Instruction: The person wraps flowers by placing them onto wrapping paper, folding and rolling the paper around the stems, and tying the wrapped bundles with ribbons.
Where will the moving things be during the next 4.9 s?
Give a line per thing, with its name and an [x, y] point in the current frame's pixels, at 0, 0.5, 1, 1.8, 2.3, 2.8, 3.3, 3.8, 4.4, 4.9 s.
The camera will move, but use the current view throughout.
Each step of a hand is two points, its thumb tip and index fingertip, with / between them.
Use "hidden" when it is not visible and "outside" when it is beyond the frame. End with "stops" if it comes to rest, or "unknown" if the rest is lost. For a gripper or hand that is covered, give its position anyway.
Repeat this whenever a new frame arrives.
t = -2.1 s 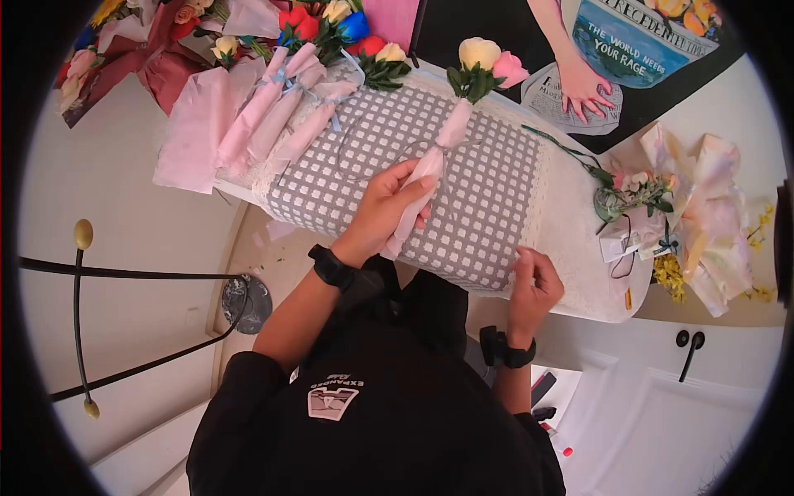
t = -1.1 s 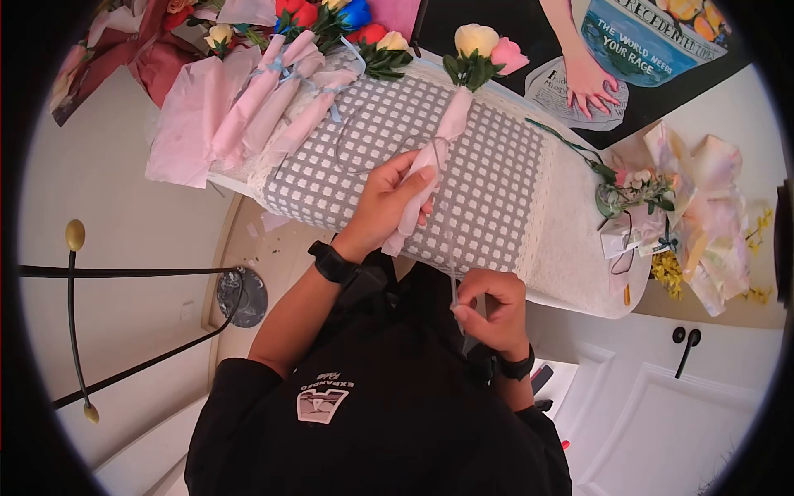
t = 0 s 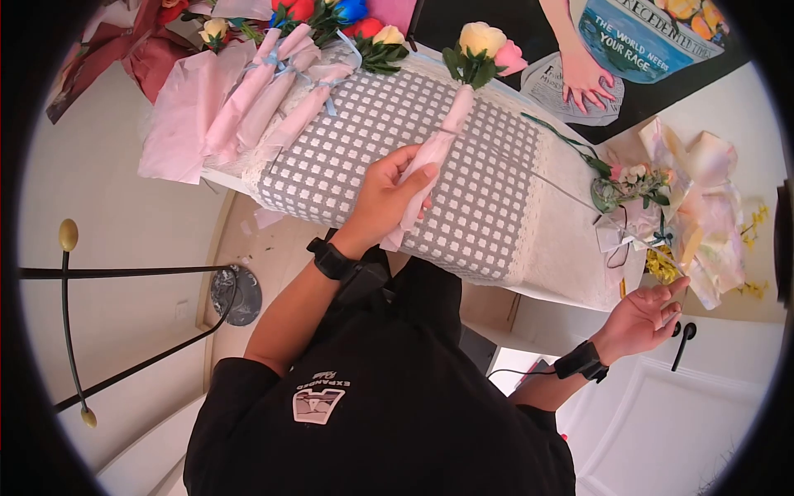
thin grey ribbon: [564, 192] [546, 246] [557, 220] [694, 268] [658, 279] [634, 275] [621, 274] stops
left hand: [434, 167]/[437, 156] [435, 168]/[435, 156] [433, 170]/[433, 155] [433, 171]/[433, 155] [430, 171]/[429, 155] [433, 172]/[433, 156] [434, 172]/[434, 156] [434, 172]/[433, 156] [426, 165]/[431, 154] [446, 183]/[433, 140]
right hand: [676, 314]/[676, 308] [573, 254]/[577, 247] [533, 251]/[536, 245] [679, 298]/[682, 297] [666, 286]/[670, 283] [639, 279]/[641, 277] [631, 264]/[633, 259] [646, 269]/[644, 265] [549, 142]/[528, 138] [481, 100]/[463, 98]

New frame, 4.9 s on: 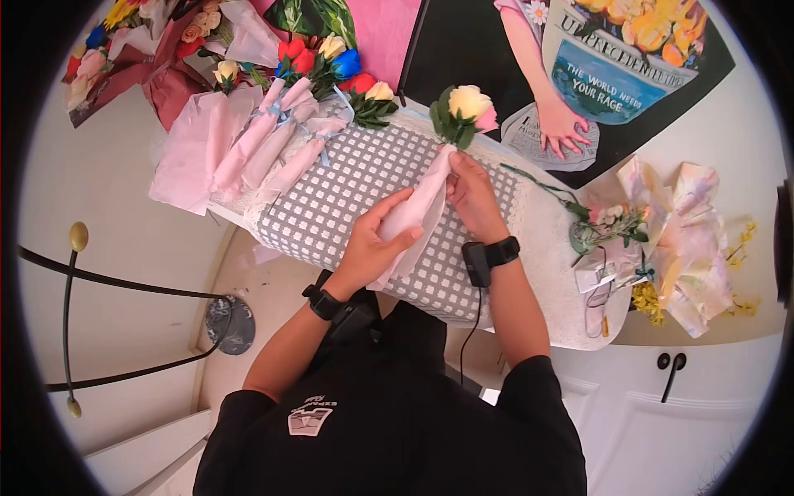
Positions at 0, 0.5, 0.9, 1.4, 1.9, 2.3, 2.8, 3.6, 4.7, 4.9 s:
pink and cream roses: [462, 119] [493, 124] [506, 129] [515, 130] [512, 130] [513, 137] [519, 137] [521, 138] [512, 135] [513, 133]
pink wrapping paper sheet: [417, 211] [429, 204] [433, 205] [435, 205] [443, 215] [436, 210] [450, 216] [449, 222] stops
left hand: [419, 232]/[410, 193] [395, 210]/[408, 197] [418, 229]/[413, 193] [406, 233]/[412, 206] [410, 227]/[406, 202] [386, 206]/[391, 191] [414, 228]/[407, 205] [416, 232]/[411, 208] [406, 221]/[408, 211] [393, 213]/[400, 210]
right hand: [454, 155]/[440, 154] [496, 148]/[468, 140] [494, 154]/[475, 136] [501, 154]/[486, 139] [508, 150]/[484, 138] [507, 156]/[484, 135] [502, 149]/[489, 151] [504, 150]/[494, 149] [507, 150]/[491, 142] [507, 156]/[489, 142]

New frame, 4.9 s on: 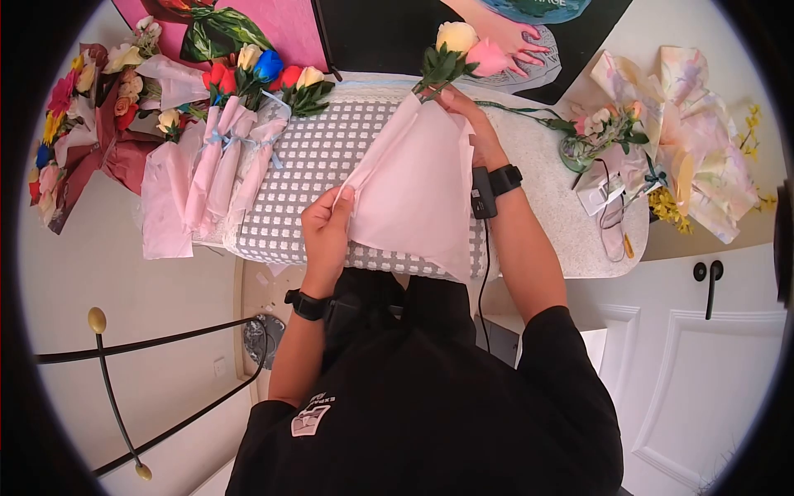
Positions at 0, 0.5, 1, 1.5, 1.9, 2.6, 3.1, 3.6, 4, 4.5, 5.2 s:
pink and cream roses: [450, 64] [459, 78] [466, 71] [409, 100] [394, 102] stops
pink wrapping paper sheet: [413, 186] [423, 190] [404, 191] [226, 194] [147, 196] [162, 210] stops
red and cream roses: [304, 91] [304, 91] [304, 91] [304, 91] [304, 91] [304, 91] [304, 91] [301, 88] [236, 54] [442, 13] [442, 17]
pink wrapping paper sheet: [256, 162] [256, 162] [256, 162] [256, 162] [256, 162] [256, 162] [256, 162] [267, 155] [285, 155] [385, 77] [379, 83]
light blue ribbon: [266, 145] [266, 145] [266, 145] [266, 145] [266, 145] [266, 145] [266, 145] [275, 144] [278, 131] [380, 94] [409, 87]
left hand: [347, 192]/[358, 185] [349, 189]/[366, 197] [351, 222]/[337, 202] [180, 255]/[182, 248] [142, 235]/[151, 231] [154, 260]/[141, 258] [238, 206]/[222, 195] [268, 188]/[258, 176] [293, 168]/[290, 135] [391, 119]/[383, 97] [377, 116]/[383, 97]
right hand: [446, 91]/[425, 83] [442, 93]/[425, 90] [462, 81]/[444, 79] [406, 116]/[411, 126] [405, 117]/[410, 120] [401, 130]/[407, 131] [410, 111]/[416, 117] [412, 106]/[415, 111] [402, 109]/[404, 115] [409, 113]/[408, 110] [486, 82]/[483, 96]

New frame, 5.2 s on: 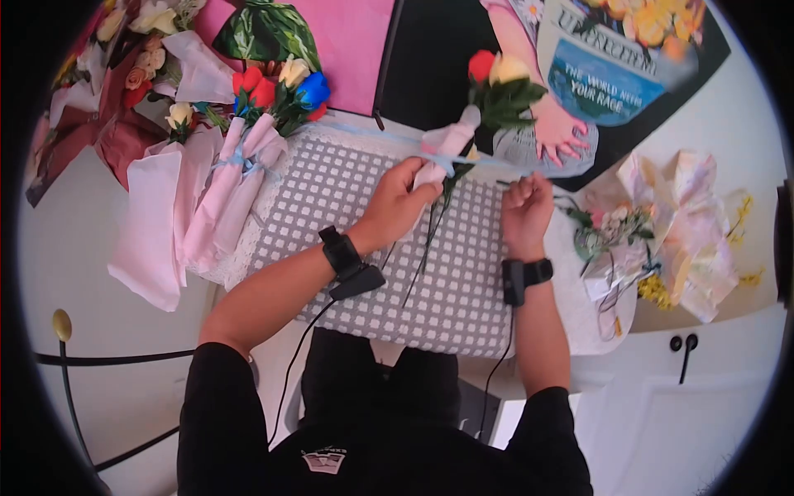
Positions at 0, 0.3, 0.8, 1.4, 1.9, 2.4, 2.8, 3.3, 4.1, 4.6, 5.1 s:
red and cream roses: [501, 91] [482, 69] [522, 109] [500, 100] [496, 90] [490, 88] [497, 92] [515, 109] [527, 117] [550, 140] [541, 136]
pink wrapping paper sheet: [442, 151] [429, 150] [451, 172] [441, 164] [436, 156] [435, 158] [441, 160] [464, 183] [456, 213] [467, 213] [466, 217]
light blue ribbon: [465, 161] [488, 158] [460, 212] [515, 206] [579, 196] [591, 198] [577, 201] [583, 244] stops
left hand: [436, 189]/[442, 168] [429, 177]/[440, 156] [451, 204]/[461, 185] [446, 195]/[451, 163] [442, 190]/[446, 161] [441, 173]/[447, 176] [424, 156]/[448, 161] [461, 211]/[458, 166] [460, 202]/[460, 174] [457, 201]/[454, 183] [456, 197]/[456, 184]
right hand: [538, 174]/[533, 186] [576, 183]/[567, 185] [457, 210]/[459, 191] [524, 174]/[521, 173] [578, 175]/[576, 176] [563, 174]/[607, 181] [558, 175]/[580, 176] [538, 167]/[520, 157] [508, 180]/[499, 159] [524, 179]/[510, 164] [528, 176]/[509, 167]

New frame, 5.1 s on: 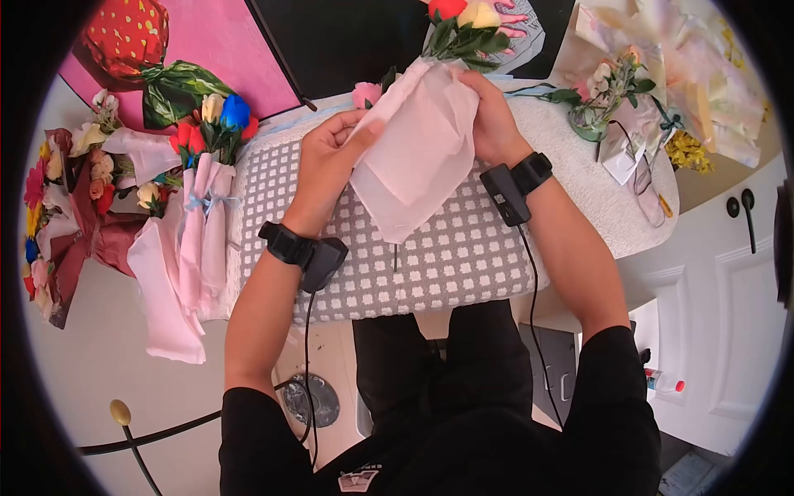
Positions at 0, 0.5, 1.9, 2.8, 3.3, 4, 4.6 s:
red and cream roses: [465, 31] [484, 32] [494, 37] [474, 39] [486, 47] outside [584, 30]
pink wrapping paper sheet: [416, 145] [417, 138] [428, 163] [419, 167] [399, 162] [376, 139] [344, 121]
left hand: [379, 128]/[381, 116] [375, 131]/[368, 114] [356, 118]/[378, 124] [369, 130]/[379, 95] [335, 113]/[352, 105] [296, 113]/[310, 110] [253, 116]/[272, 112]
right hand: [459, 69]/[436, 73] [459, 65]/[445, 59] [463, 57]/[441, 64] [461, 63]/[464, 79] [475, 53]/[460, 66] [532, 6]/[514, 29] [552, 43]/[548, 64]

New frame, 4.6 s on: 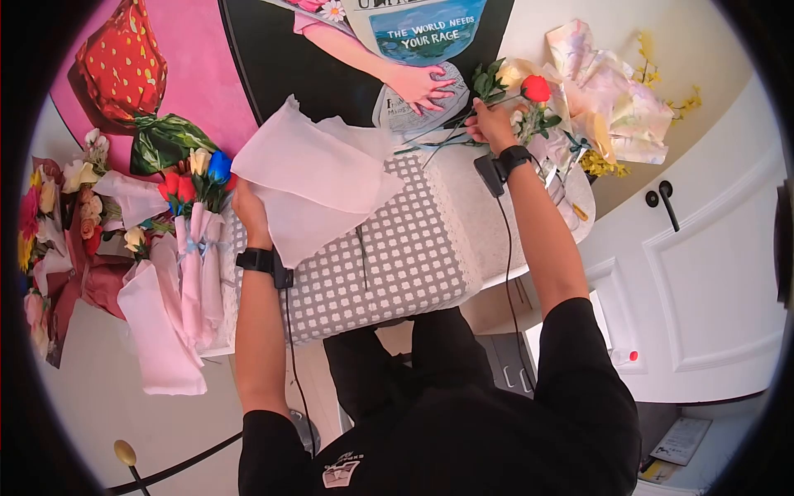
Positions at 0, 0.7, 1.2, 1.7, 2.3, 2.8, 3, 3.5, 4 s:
red and cream roses: [501, 86] [505, 67] [458, 110] [481, 114] [479, 123] stops
pink wrapping paper sheet: [313, 176] [300, 176] [303, 177] [301, 179] [309, 179] [336, 212] [342, 237] [352, 246] [357, 261]
left hand: [240, 172]/[253, 167] [232, 178]/[244, 166] [233, 178]/[240, 165] [233, 178]/[242, 167] [238, 176]/[252, 164] [259, 234]/[274, 213] [257, 269]/[264, 244] [314, 288]/[273, 252] [304, 308]/[284, 264]
right hand: [475, 100]/[471, 117] [487, 76]/[486, 91] [444, 122]/[440, 134] [458, 118]/[452, 131] [434, 181]/[420, 181] [409, 217]/[394, 224] [397, 236]/[391, 234] [413, 236]/[410, 226] [423, 224]/[417, 233]

